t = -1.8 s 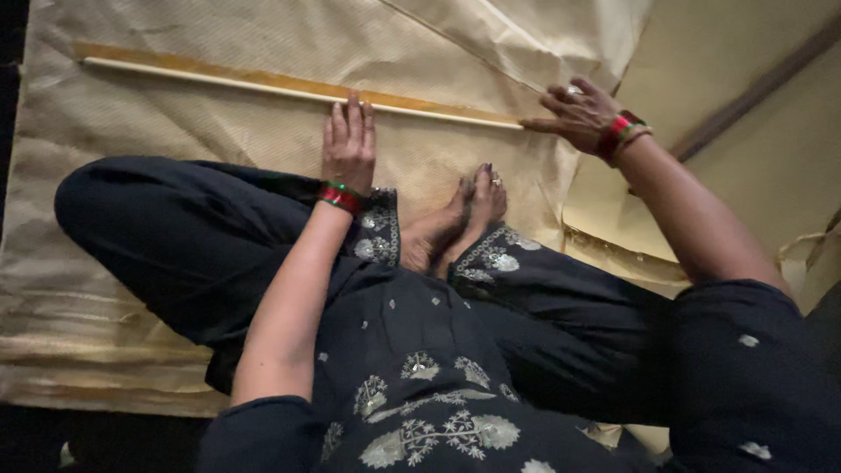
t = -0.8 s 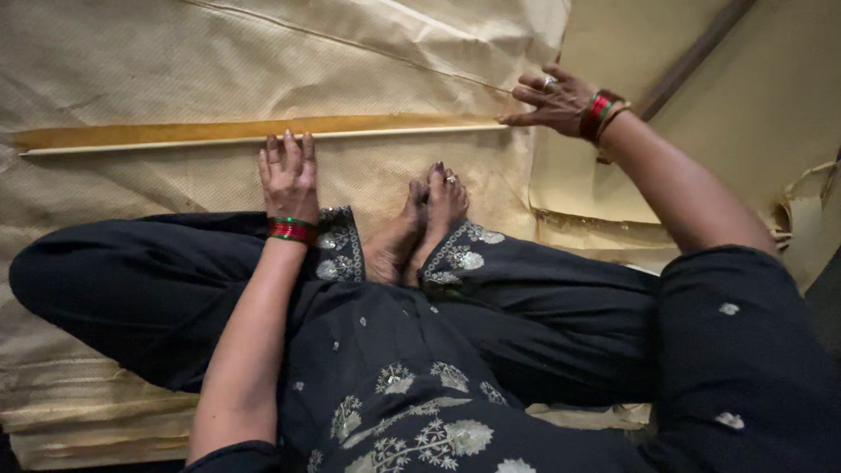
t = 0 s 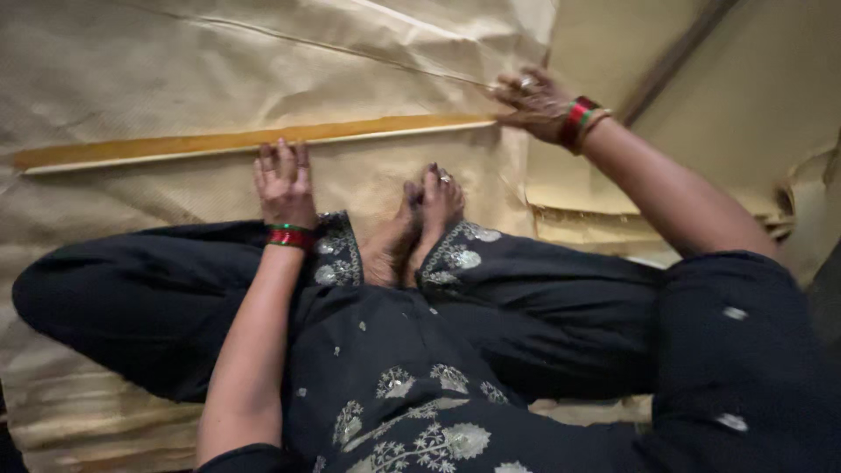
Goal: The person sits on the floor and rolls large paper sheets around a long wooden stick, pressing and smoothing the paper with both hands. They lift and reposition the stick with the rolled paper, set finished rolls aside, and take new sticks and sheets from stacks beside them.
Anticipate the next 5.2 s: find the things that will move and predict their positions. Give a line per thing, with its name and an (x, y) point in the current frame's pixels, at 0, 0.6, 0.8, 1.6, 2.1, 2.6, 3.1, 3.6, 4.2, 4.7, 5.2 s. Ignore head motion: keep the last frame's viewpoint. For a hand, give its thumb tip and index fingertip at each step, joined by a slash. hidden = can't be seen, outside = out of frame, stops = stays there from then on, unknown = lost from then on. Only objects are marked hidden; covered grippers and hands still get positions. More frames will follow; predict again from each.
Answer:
long thin stick rolled in tan paper: (267, 145) (270, 148) (264, 145) (280, 142) (278, 153) (284, 154) (285, 152) (285, 152) (285, 154) (291, 153) (296, 154)
left hand: (299, 171)/(301, 136) (263, 178)/(261, 150) (263, 170)/(262, 144) (290, 169)/(291, 139) (296, 177)/(298, 150) stops
right hand: (514, 115)/(489, 119) (614, 278)/(634, 285) (588, 276)/(623, 277) (530, 188)/(539, 154) (473, 156)/(490, 127) (439, 164)/(463, 124) (420, 168)/(449, 126) (405, 163)/(394, 126) (423, 160)/(406, 127) (362, 164)/(355, 138) (372, 140)/(379, 110)

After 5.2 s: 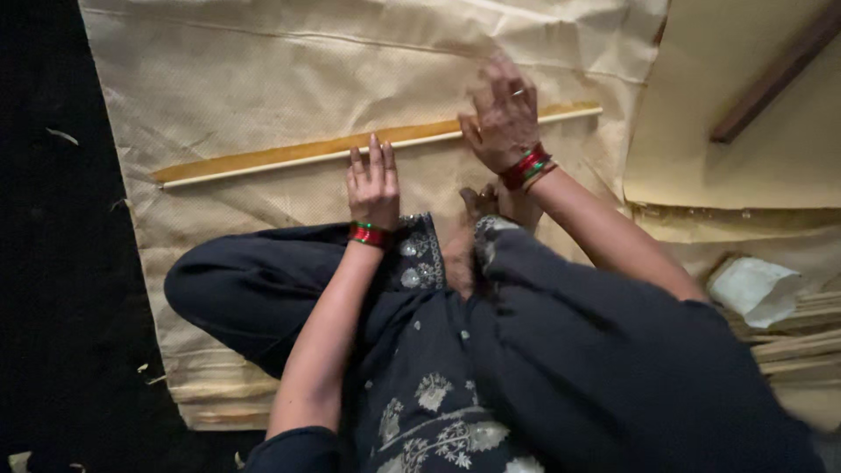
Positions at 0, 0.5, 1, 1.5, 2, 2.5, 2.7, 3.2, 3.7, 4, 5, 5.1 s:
long thin stick rolled in tan paper: (381, 146) (382, 152) (379, 87) (394, 10) (404, 151) (381, 130) (380, 91) (399, 172) (390, 109) (386, 112) (422, 112) (424, 132)
left hand: (382, 171)/(383, 142) (366, 138)/(330, 102) (338, 44)/(291, 6) outside (364, 155)/(344, 143) (318, 80)/(269, 43) (298, 14)/outside (336, 174)/(300, 147) (293, 47)/(242, 7) (315, 123)/(288, 108) (314, 73)/(266, 41) (322, 116)/(272, 80)
right hand: (455, 127)/(463, 94) (412, 128)/(425, 69) (404, 42)/outside outside (524, 117)/(554, 75) (527, 60)/(572, 13) (540, 9)/outside (525, 153)/(559, 108) (515, 34)/outside (513, 112)/(550, 56) (530, 73)/(571, 20) (525, 128)/(577, 71)

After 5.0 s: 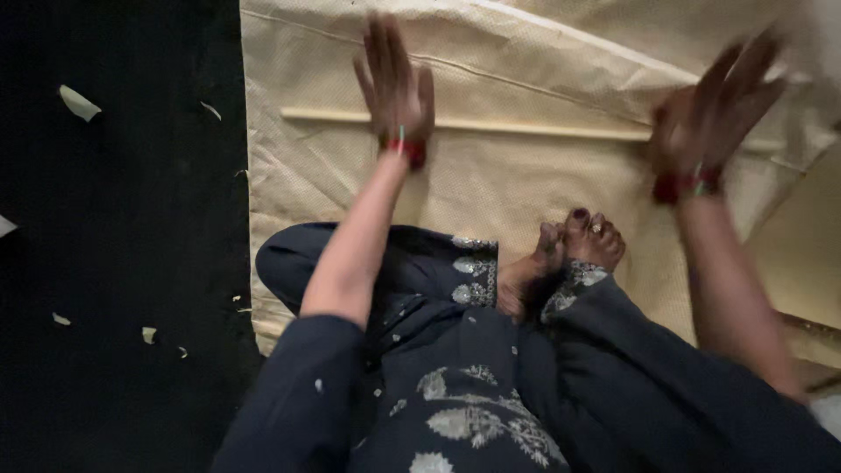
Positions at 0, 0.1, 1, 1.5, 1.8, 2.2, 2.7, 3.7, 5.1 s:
long thin stick rolled in tan paper: (526, 129) (521, 153) (517, 126) (521, 180) (520, 140) (515, 168) (505, 147) (519, 124) (518, 132)
left hand: (426, 71)/(388, 34) (423, 121)/(384, 78) (400, 54)/(358, 5) (372, 157)/(328, 139) (355, 83)/(303, 60) (393, 150)/(341, 126) (462, 85)/(412, 43) (468, 57)/(438, 13) (384, 116)/(340, 89)
right hand: (665, 105)/(739, 53) (637, 167)/(724, 118) (685, 117)/(763, 70) (630, 172)/(698, 135) (661, 84)/(727, 33) (642, 170)/(748, 122) (663, 117)/(733, 63) (681, 111)/(753, 60) (576, 138)/(656, 70)

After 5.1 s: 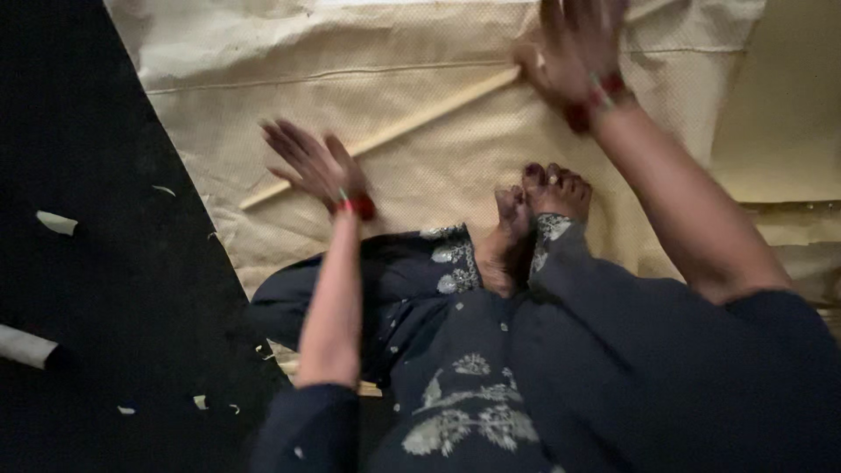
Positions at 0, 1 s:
left hand: (325, 133)/(274, 123) (408, 62)/(358, 29)
right hand: (511, 86)/outside (553, 47)/outside

